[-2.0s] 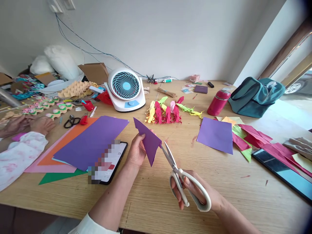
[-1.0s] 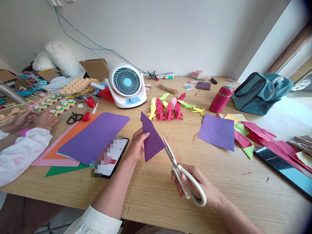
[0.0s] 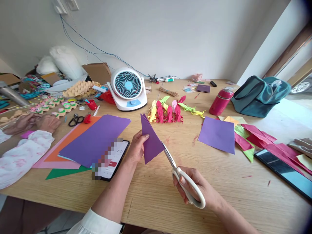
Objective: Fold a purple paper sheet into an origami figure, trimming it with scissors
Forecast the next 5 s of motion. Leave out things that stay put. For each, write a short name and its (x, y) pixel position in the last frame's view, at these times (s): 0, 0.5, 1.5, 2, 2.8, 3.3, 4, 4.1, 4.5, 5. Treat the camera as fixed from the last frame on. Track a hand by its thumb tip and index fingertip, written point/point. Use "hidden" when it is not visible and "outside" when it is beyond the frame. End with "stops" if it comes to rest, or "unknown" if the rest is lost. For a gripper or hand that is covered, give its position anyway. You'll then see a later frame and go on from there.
purple paper folded into a triangle: (151, 142) (153, 144) (155, 146) (156, 148) (157, 148) (157, 148) (165, 158) (166, 159) (167, 160) (166, 155)
white-handled scissors: (178, 175) (179, 174) (179, 173) (179, 172) (179, 171) (179, 170) (195, 146) (195, 146) (201, 141) hidden
purple paper offcut strip: (145, 118) (149, 120) (155, 123) (158, 124) (159, 125) (161, 128) (175, 147) (177, 148) (185, 148) hidden
left hand: (150, 135)/(152, 133) (152, 136)/(154, 134) (155, 139)/(156, 138) (156, 140)/(157, 139) (157, 140)/(158, 139) (157, 140)/(159, 139) (168, 150)/(171, 149) (169, 152)/(172, 151) (171, 152)/(175, 149) (170, 147)/(170, 145)
right hand: (177, 177)/(178, 187) (177, 176)/(177, 186) (178, 175)/(176, 184) (177, 176)/(176, 183) (176, 174)/(176, 183) (176, 172)/(175, 182) (183, 158)/(185, 148) (183, 158)/(185, 148) (192, 152)/(195, 147) unknown

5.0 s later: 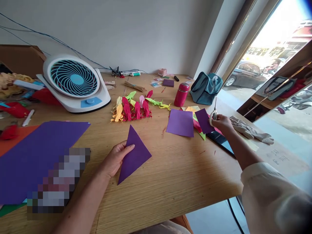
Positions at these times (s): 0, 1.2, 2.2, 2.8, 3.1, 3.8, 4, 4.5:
purple paper folded into a triangle: (134, 155) (130, 150) (144, 154) (154, 172) (155, 174) (147, 177) (145, 179) (144, 178)
left hand: (137, 146)/(138, 144) (129, 140)/(130, 141) (121, 148)/(118, 142) (160, 189)/(162, 167) (159, 191)/(159, 166) (136, 189)/(138, 166) (125, 184)/(126, 162) (122, 191)/(126, 171)

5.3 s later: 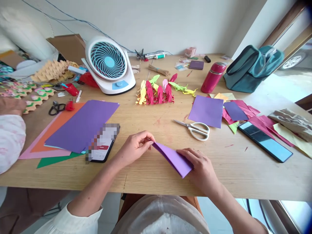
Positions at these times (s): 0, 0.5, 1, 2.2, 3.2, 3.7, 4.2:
purple paper folded into a triangle: (175, 159) (177, 152) (166, 156) (149, 154) (152, 135) (163, 165) (163, 146)
left hand: (152, 142)/(154, 143) (164, 133)/(166, 138) (164, 126)/(164, 132) (177, 140)/(178, 149) (173, 139)/(177, 134) (170, 142)/(177, 144) (162, 130)/(164, 127)
right hand: (187, 160)/(177, 153) (176, 158)/(176, 164) (174, 159)/(176, 170) (178, 134)/(179, 140) (184, 128)/(181, 133) (184, 132)/(180, 132) (195, 131)/(195, 129)

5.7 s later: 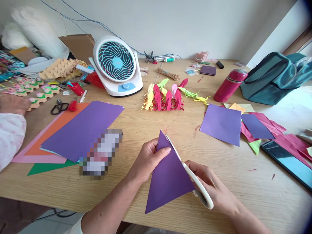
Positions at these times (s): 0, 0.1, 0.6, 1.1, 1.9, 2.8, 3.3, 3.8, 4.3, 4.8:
purple paper folded into a triangle: (167, 178) (166, 178) (166, 179) (165, 179) (166, 182) (168, 184) (169, 184) (156, 174) (140, 170) (140, 170)
white-handled scissors: (190, 174) (190, 174) (189, 174) (189, 174) (189, 173) (189, 172) (188, 172) (189, 165) stops
left hand: (173, 148)/(168, 154) (172, 148)/(168, 154) (172, 149)/(167, 154) (171, 149)/(166, 154) (174, 150)/(168, 156) (175, 152)/(169, 158) (175, 153)/(170, 159) (161, 141)/(158, 150) (159, 144)/(148, 148) (161, 144)/(148, 148)
right hand: (184, 177)/(180, 182) (184, 177)/(180, 182) (184, 177)/(181, 183) (184, 177)/(184, 185) (185, 177)/(185, 186) (184, 175)/(183, 184) (184, 175)/(182, 183) (188, 166)/(180, 170) (188, 172)/(183, 178) (187, 169)/(182, 171)

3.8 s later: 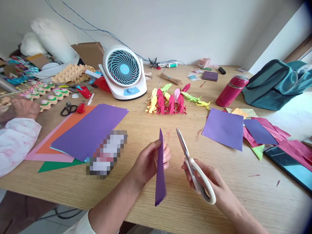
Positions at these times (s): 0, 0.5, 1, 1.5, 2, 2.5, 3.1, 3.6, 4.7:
purple paper folded into a triangle: (160, 174) (144, 170) (144, 170) (153, 168) (153, 178) (163, 168) (152, 149) (145, 145) (144, 145)
white-handled scissors: (192, 166) (191, 169) (191, 167) (187, 170) (202, 148) (206, 146) (200, 155) (193, 157) (193, 158)
left hand: (165, 143)/(161, 152) (163, 146)/(152, 150) (164, 146)/(152, 149) (157, 133)/(158, 146) (178, 156)/(182, 162) (190, 170)/(195, 168) (173, 147)/(177, 144) (167, 144)/(173, 143) (168, 144)/(171, 142)
right hand: (191, 168)/(183, 172) (191, 173)/(186, 180) (190, 171)/(185, 173) (186, 173)/(186, 180) (192, 165)/(192, 150) (197, 156)/(196, 149) (194, 163)/(198, 160) (194, 163)/(198, 162) (195, 163)/(199, 164)

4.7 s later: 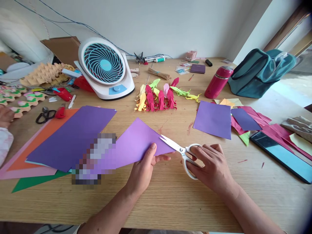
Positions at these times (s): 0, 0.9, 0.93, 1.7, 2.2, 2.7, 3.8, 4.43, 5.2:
purple paper folded into a triangle: (133, 146) (134, 148) (134, 148) (136, 149) (135, 146) (135, 144) (161, 154) (173, 155) (178, 173)
white-handled scissors: (185, 153) (186, 153) (186, 153) (186, 154) (193, 142) (194, 142) (203, 135) (207, 138) (207, 138)
left hand: (158, 143)/(161, 140) (159, 144)/(165, 142) (159, 145)/(165, 143) (160, 146)/(166, 142) (159, 143)/(168, 142) (159, 142)/(166, 141) (161, 144)/(165, 132) (158, 147)/(166, 131) (161, 164)/(178, 159)
right hand: (187, 158)/(191, 158) (187, 159)/(191, 158) (187, 159)/(191, 158) (189, 157)/(192, 159) (193, 149)/(198, 150) (194, 148)/(198, 147) (206, 137)/(207, 132) (182, 164)/(183, 146) (198, 182)/(190, 179)

